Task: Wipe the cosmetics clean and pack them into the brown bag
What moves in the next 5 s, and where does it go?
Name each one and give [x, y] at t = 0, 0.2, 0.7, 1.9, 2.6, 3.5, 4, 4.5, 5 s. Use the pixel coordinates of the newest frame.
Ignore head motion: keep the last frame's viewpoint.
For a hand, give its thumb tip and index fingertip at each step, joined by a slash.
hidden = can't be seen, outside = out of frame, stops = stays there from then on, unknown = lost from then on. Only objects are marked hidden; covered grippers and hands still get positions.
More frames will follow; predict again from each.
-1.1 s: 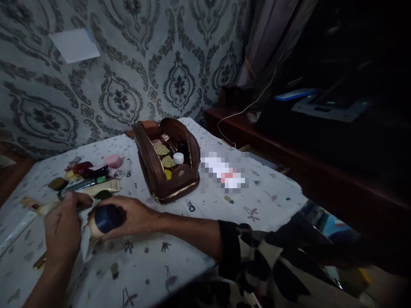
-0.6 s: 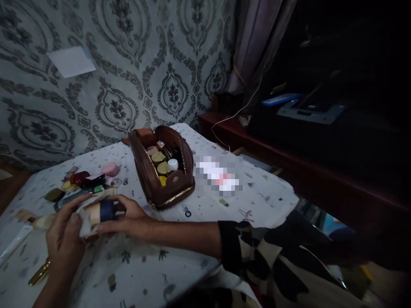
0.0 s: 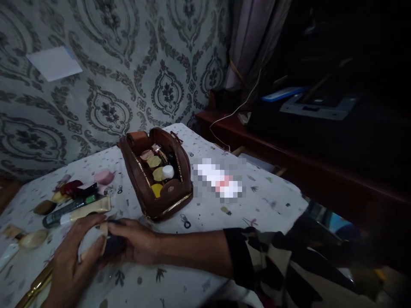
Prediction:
peach cream jar with navy lid: [109, 240] [108, 238] [106, 234] [99, 228] [101, 234] [91, 242] [99, 231] [100, 230] [97, 236]
white wipe: [89, 241] [88, 241] [88, 240] [84, 234] [87, 238] [80, 222] hidden hidden hidden
left hand: [100, 235]/[104, 220] [98, 234]/[102, 221] [96, 234]/[100, 222] [84, 229]/[98, 211] [91, 225]/[103, 217] [80, 218]/[89, 212] [83, 224]/[105, 211] [101, 229]/[106, 217] [88, 229]/[96, 231]
right hand: [108, 227]/[97, 234] [109, 220]/[97, 237] [111, 221]/[98, 232] [98, 235]/[106, 217] [91, 260]/[104, 219] [91, 257]/[101, 225] [96, 244]/[108, 218] [96, 248]/[108, 214] [94, 247]/[105, 219]

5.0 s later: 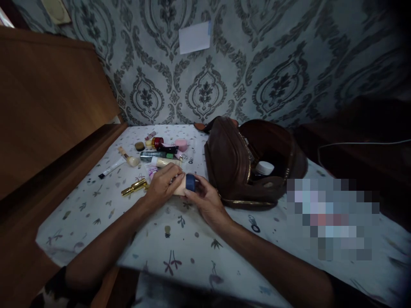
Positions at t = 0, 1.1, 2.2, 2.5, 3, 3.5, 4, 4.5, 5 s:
peach cream jar with navy lid: [184, 184] [190, 181] [189, 180] [188, 180] [188, 179] [193, 180] [191, 179] [195, 177] [191, 186]
left hand: [183, 174]/[184, 180] [194, 191]/[190, 169] [193, 192]/[187, 171] [190, 191]/[187, 171] [192, 191]/[185, 169] [192, 190]/[189, 169] [190, 189]/[187, 169] [195, 190]/[192, 169] [182, 175]/[193, 170]
right hand: [184, 190]/[188, 176] [194, 181]/[193, 176] [199, 178]/[195, 170] [197, 179]/[194, 168] [196, 179]/[197, 169] [195, 179]/[196, 175] [192, 181]/[195, 172] [200, 174]/[193, 174] [199, 176]/[187, 185]

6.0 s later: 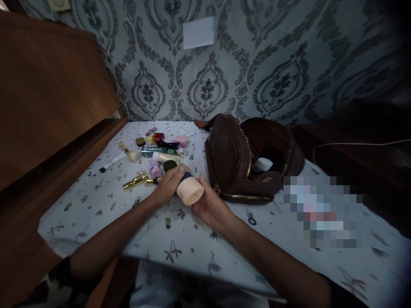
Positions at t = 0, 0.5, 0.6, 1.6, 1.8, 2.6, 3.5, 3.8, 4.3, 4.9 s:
peach cream jar with navy lid: [189, 187] [186, 184] [183, 180] [183, 180] [182, 180] [182, 180] [192, 176] [194, 176] [196, 175] [197, 174]
left hand: [185, 164]/[190, 177] [183, 162]/[184, 172] [181, 161]/[182, 170] [174, 157]/[183, 166] [174, 157]/[184, 166] [175, 158]/[187, 164] [198, 188]/[193, 156] [199, 191]/[193, 158] [195, 184]/[194, 159] [189, 174]/[188, 170]
right hand: [195, 171]/[186, 175] [194, 172]/[187, 177] [194, 173]/[188, 178] [191, 179]/[186, 179] [190, 179]/[185, 180] [189, 178]/[179, 183] [201, 169]/[183, 173] [208, 168]/[185, 174] [208, 170]/[185, 174] [205, 169]/[187, 174]

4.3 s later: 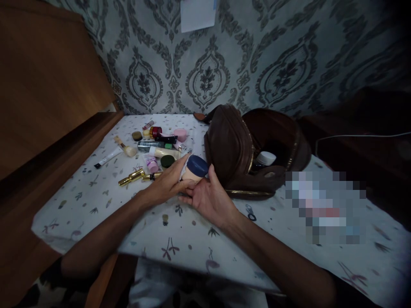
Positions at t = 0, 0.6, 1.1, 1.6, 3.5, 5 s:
peach cream jar with navy lid: [195, 170] [196, 169] [189, 175] [187, 173] [258, 101] [236, 119]
white wipe: [184, 169] [180, 169] [178, 172] [176, 175] hidden hidden
left hand: [193, 180]/[192, 154] [187, 169]/[186, 166] [182, 167]/[180, 171] [192, 178]/[188, 159] [272, 101]/[259, 87] [239, 122]/[241, 115]
right hand: [207, 165]/[183, 170] [203, 164]/[184, 170] [198, 165]/[182, 171] [204, 167]/[190, 161] [173, 215]/[168, 199] [173, 211]/[168, 196]

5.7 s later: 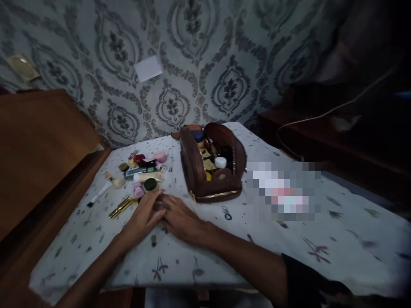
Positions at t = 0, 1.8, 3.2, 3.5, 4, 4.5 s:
left hand: [162, 210]/[165, 190] [112, 196]/[115, 199] [196, 142]/[201, 133] [200, 143]/[204, 132] [201, 142]/[201, 133] [199, 140]/[200, 130]
right hand: [159, 221]/[152, 211] outside [233, 151]/[226, 140] [233, 152]/[226, 141] [213, 144]/[212, 147] [215, 151]/[210, 152]

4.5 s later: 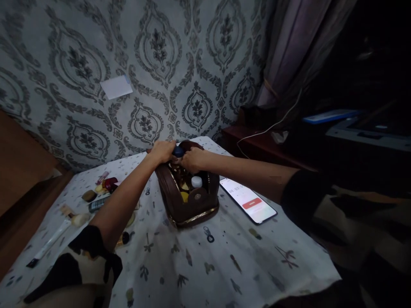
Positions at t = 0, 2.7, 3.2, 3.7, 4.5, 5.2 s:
red and gold cosmetic jar: [110, 183] [110, 183] [110, 183] [110, 183] [103, 183] [121, 217]
left hand: [174, 158]/[174, 147] [139, 181]/[135, 174] [115, 175]/[118, 170] unknown
right hand: [190, 168]/[185, 169] [143, 230]/[133, 226] [140, 229]/[133, 225] [139, 231]/[131, 229] [139, 231]/[131, 230] [134, 235]/[131, 211]

